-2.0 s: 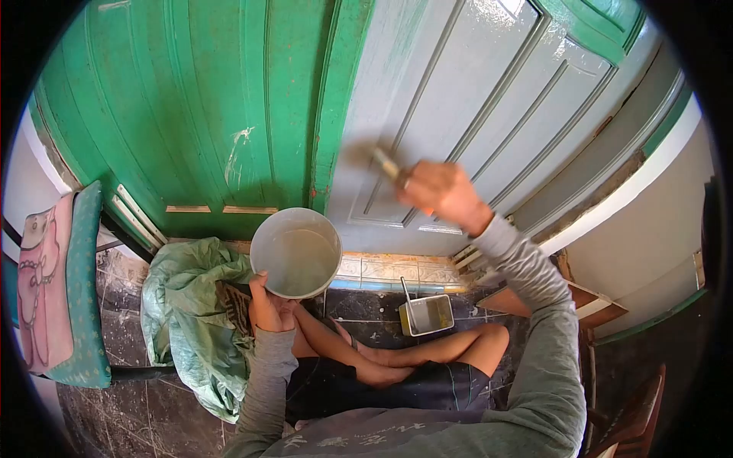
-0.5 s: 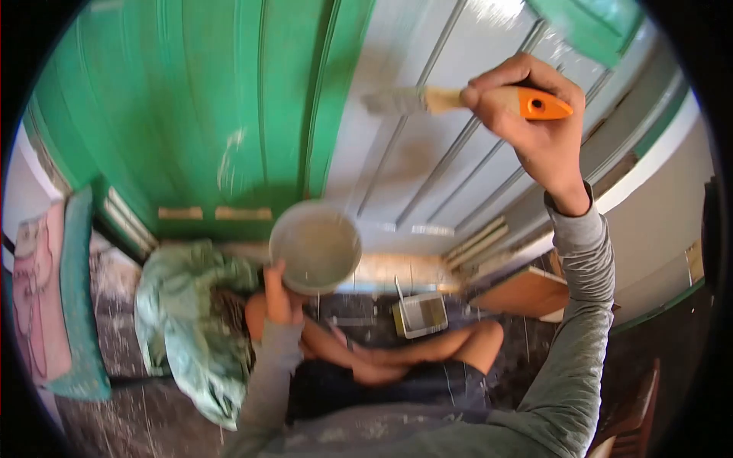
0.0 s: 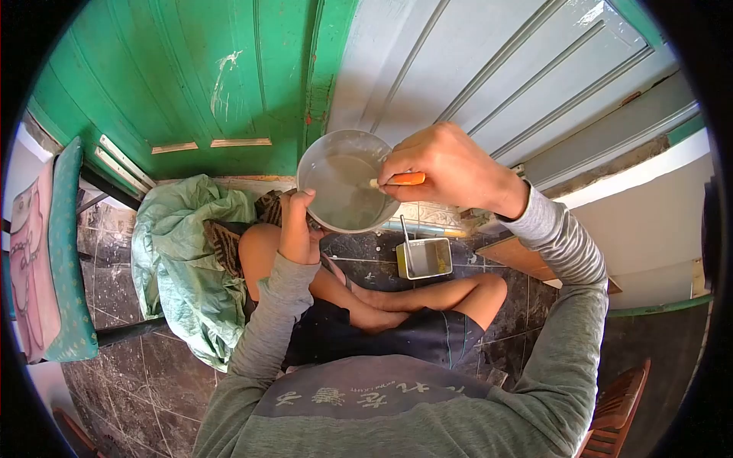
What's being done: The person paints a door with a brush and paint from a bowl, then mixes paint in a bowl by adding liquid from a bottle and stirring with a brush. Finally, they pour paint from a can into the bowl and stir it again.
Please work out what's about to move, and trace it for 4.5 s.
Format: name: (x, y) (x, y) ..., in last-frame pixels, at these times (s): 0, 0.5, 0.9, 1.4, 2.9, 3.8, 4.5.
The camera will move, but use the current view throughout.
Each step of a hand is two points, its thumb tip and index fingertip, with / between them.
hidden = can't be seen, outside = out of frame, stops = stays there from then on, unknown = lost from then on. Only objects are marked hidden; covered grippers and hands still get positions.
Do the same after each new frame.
orange-handled paintbrush: (385, 182) (401, 180) (449, 146) (404, 193) (486, 151) (539, 42) outside
round plastic paint bowl: (349, 181) (354, 183) (357, 179) (366, 181) (369, 155) (361, 143) (338, 157)
left hand: (307, 191)/(311, 189) (310, 191)/(312, 191) (306, 185)/(321, 180) (325, 188)/(328, 186) (319, 155)/(335, 151) (309, 145)/(331, 139) (290, 162)/(313, 156)
right hand: (396, 190)/(391, 181) (406, 185)/(404, 176) (469, 130)/(468, 134) (420, 203)/(413, 192) (499, 143)/(503, 147) (567, 55)/(556, 52) outside

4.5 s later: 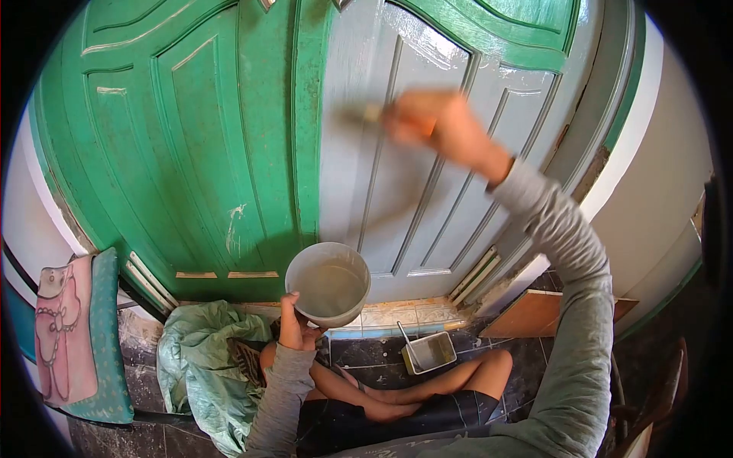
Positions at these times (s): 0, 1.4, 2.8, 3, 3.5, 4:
orange-handled paintbrush: (385, 116) (377, 37) (340, 179) (432, 48) (357, 190) (332, 270)
round plastic paint bowl: (328, 284) (302, 291) (295, 301) (296, 301) (286, 311) (281, 312)
left hand: (292, 292)/(310, 285) (267, 301)/(288, 293) (259, 313)/(280, 301) (260, 312)/(280, 303) (251, 322)/(272, 315) (246, 325)/(265, 317)
right hand: (395, 132)/(394, 119) (385, 46)/(385, 37) (353, 191)/(345, 183) (404, 38)/(405, 31) (364, 198)/(363, 192) (344, 287)/(340, 283)

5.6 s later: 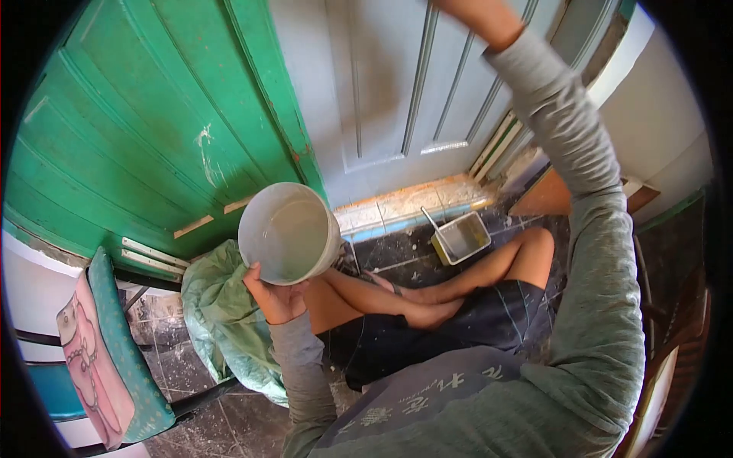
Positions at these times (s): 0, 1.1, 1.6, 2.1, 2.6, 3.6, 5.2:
orange-handled paintbrush: hidden (348, 195) (347, 89) (366, 171) (353, 194) hidden (590, 108)
round plastic paint bowl: (287, 234) (284, 247) (286, 244) (281, 246) (282, 246) (286, 231) (382, 164)
left hand: (251, 265)/(272, 241) (251, 271)/(268, 250) (253, 270)/(270, 247) (250, 271)/(266, 248) (252, 270)/(267, 247) (246, 270)/(268, 240) (341, 169)/(358, 160)
right hand: outside (356, 212)/(351, 206) (363, 119)/(353, 111) (375, 192)/(372, 186) (360, 206)/(357, 202) unknown

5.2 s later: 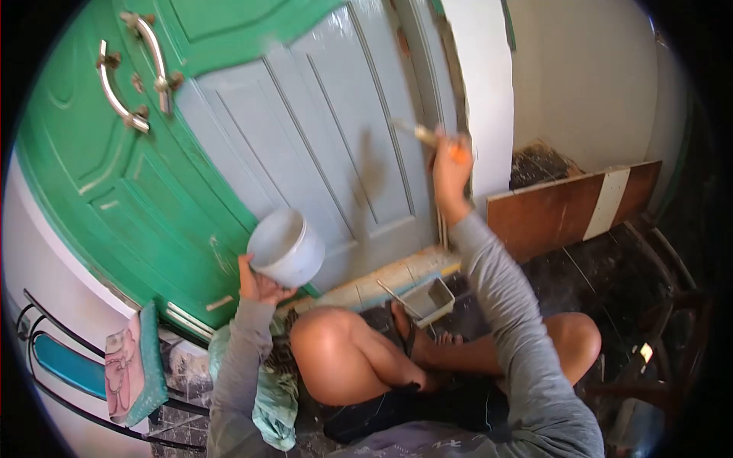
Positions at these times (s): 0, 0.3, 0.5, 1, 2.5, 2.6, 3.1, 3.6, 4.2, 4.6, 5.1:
orange-handled paintbrush: (429, 137) hidden hidden hidden (633, 276) (632, 274) (617, 266) (515, 88) (320, 28) (355, 11) (376, 68)
round plastic paint bowl: (285, 247) (333, 228) (386, 230) (518, 236) (561, 319) stops
left hand: (247, 251)/(277, 247) (291, 223)/(318, 226) unknown
right hand: (438, 130)/(439, 144) (467, 22)/(478, 49) unknown

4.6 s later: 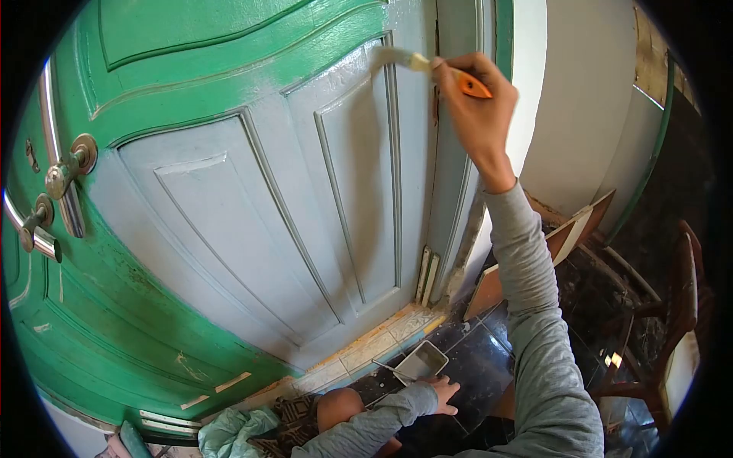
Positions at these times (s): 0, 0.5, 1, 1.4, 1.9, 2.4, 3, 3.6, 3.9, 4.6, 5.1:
orange-handled paintbrush: (431, 66) (434, 164) (429, 145) (435, 150) (580, 290) (539, 349) (554, 358) (569, 358) (586, 325) (424, 175) (431, 207)
left hand: (453, 414)/(453, 389) (455, 418)/(457, 393) (454, 422)/(456, 401) (456, 421)/(460, 397) (465, 417)/(468, 394) (476, 397)/(472, 375) (468, 401)/(464, 377) (468, 401)/(464, 378) (469, 406)/(467, 383) (451, 423)/(449, 398) (450, 420)/(448, 395)
right hand: (434, 67)/(440, 70) (442, 160)/(450, 172) (427, 153)/(447, 163) (435, 156)/(446, 163) (584, 291)/(585, 292) (539, 351)/(541, 348) (553, 357)/(557, 356) (576, 355)/(577, 360) (593, 325)/(592, 330) (431, 171)/(441, 180) (431, 189)/(443, 196)

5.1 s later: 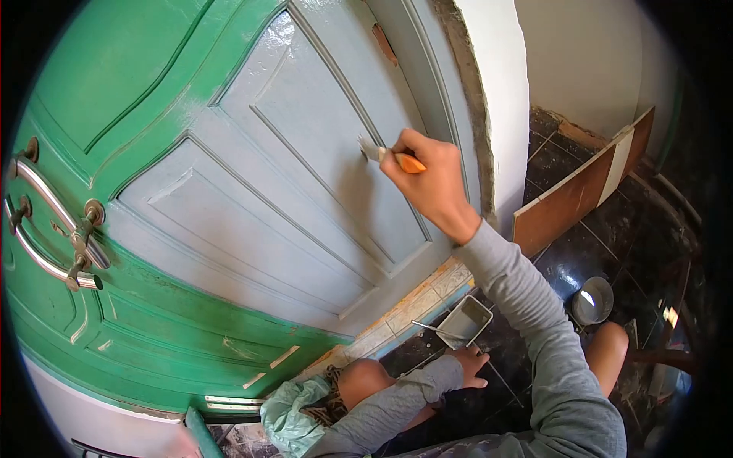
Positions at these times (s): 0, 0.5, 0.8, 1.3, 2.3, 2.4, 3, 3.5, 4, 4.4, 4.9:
orange-handled paintbrush: (388, 157) (380, 111) (396, 166) (398, 174) (397, 154) (410, 212) (391, 275) (607, 230) (642, 296) (647, 346) (623, 449)
left hand: (482, 387)/(483, 358) (484, 386)/(485, 358) (483, 383)/(483, 355) (483, 384)/(484, 357) (479, 379)/(476, 373) (477, 382)/(477, 376) (473, 411)/(465, 398) (519, 375)/(518, 371) (568, 282)/(560, 283) (572, 283)/(564, 284) (570, 274)/(563, 275)
right hand: (383, 137)/(401, 140) (376, 109)/(400, 115) (390, 149)/(408, 156) (391, 167)/(404, 168) (403, 179)/(415, 180) (412, 221)/(421, 221) (392, 278)/(397, 276) (629, 218)/(616, 224) (652, 300)/(653, 302) (652, 349)/(650, 352) outside

